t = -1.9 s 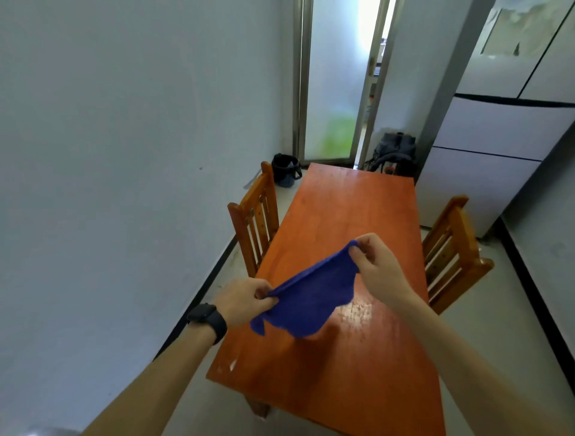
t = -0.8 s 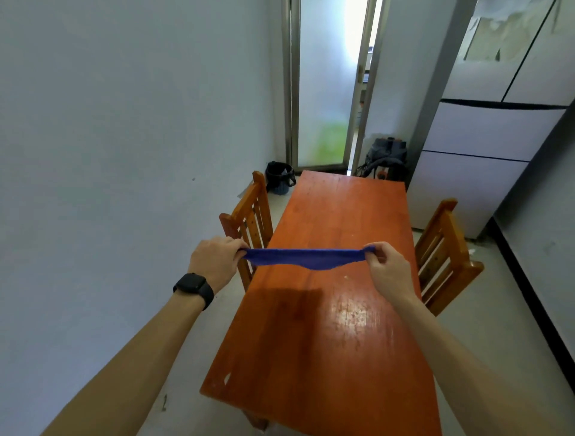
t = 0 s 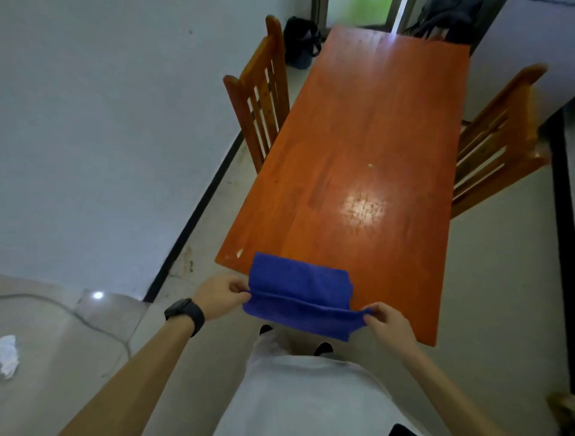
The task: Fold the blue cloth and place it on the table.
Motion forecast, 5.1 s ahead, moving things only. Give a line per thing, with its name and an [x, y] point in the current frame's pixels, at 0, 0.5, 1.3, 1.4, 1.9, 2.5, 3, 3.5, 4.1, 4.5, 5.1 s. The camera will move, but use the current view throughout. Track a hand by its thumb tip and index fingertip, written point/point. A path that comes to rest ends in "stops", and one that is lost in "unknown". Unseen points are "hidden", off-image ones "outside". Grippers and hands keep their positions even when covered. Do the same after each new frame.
blue cloth: [301, 296] [298, 253] [300, 214] [298, 217] [298, 225] [302, 224] [296, 218] [310, 234] [318, 250] [320, 270] [319, 254]
left hand: [249, 293]/[250, 294] [256, 218]/[257, 220] [257, 209]/[258, 208] [252, 221]/[253, 219] [252, 236]/[253, 233] [289, 222]/[293, 201] [290, 243]/[274, 237] [285, 268]/[280, 267] [288, 289]/[286, 294] [284, 302]/[292, 293] [340, 295]/[328, 279]
right hand: [365, 315]/[359, 313] [356, 229]/[351, 232] [345, 231]/[348, 231] [342, 241]/[345, 239] [338, 254]/[342, 253] [325, 223]/[336, 210] [331, 241]/[343, 248] [337, 271]/[343, 276] [344, 290]/[348, 293] [350, 316]/[348, 310] [352, 303]/[333, 284]

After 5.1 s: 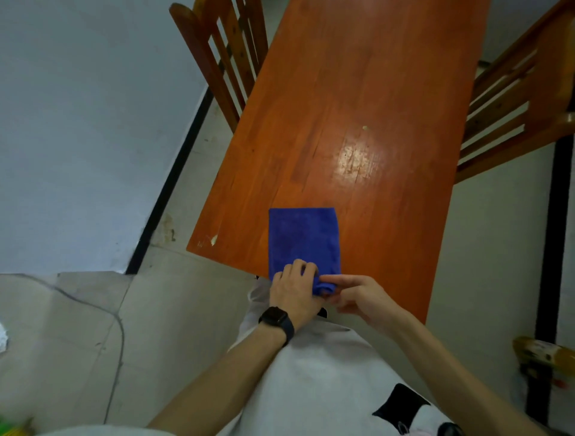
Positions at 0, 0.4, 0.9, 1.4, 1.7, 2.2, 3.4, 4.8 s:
blue cloth: [304, 246] [305, 245] [301, 233] [299, 225] [299, 225] [303, 226] [254, 265] [254, 251]
left hand: [327, 291]/[314, 273] [282, 284]/[280, 275] [275, 218]/[275, 210] [287, 209]/[272, 204] [279, 198]/[278, 183] [295, 208]/[299, 191] [239, 237]/[239, 247] [239, 245]/[245, 222]
right hand: [340, 305]/[319, 283] [332, 272]/[330, 261] [332, 221]/[330, 227] [332, 206]/[333, 218] [337, 206]/[344, 212] [321, 226]/[343, 208] [268, 291]/[262, 280] [269, 262]/[278, 236]

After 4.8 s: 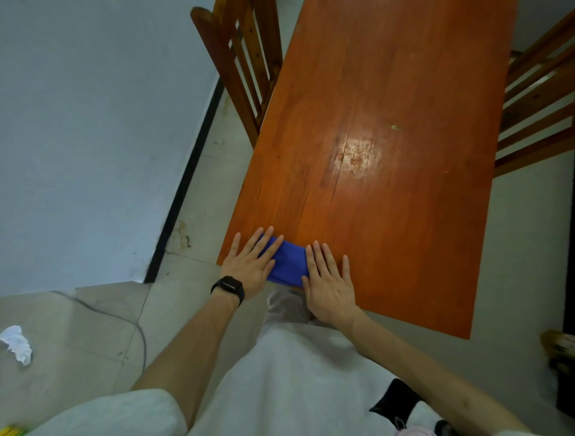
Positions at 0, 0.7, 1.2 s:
blue cloth: [288, 263] [281, 259] [261, 254]
left hand: [273, 258]/[277, 233] [271, 276]/[272, 241] [243, 269]/[248, 230]
right hand: [304, 274]/[311, 246] [297, 278]/[295, 247] [278, 271]/[274, 240]

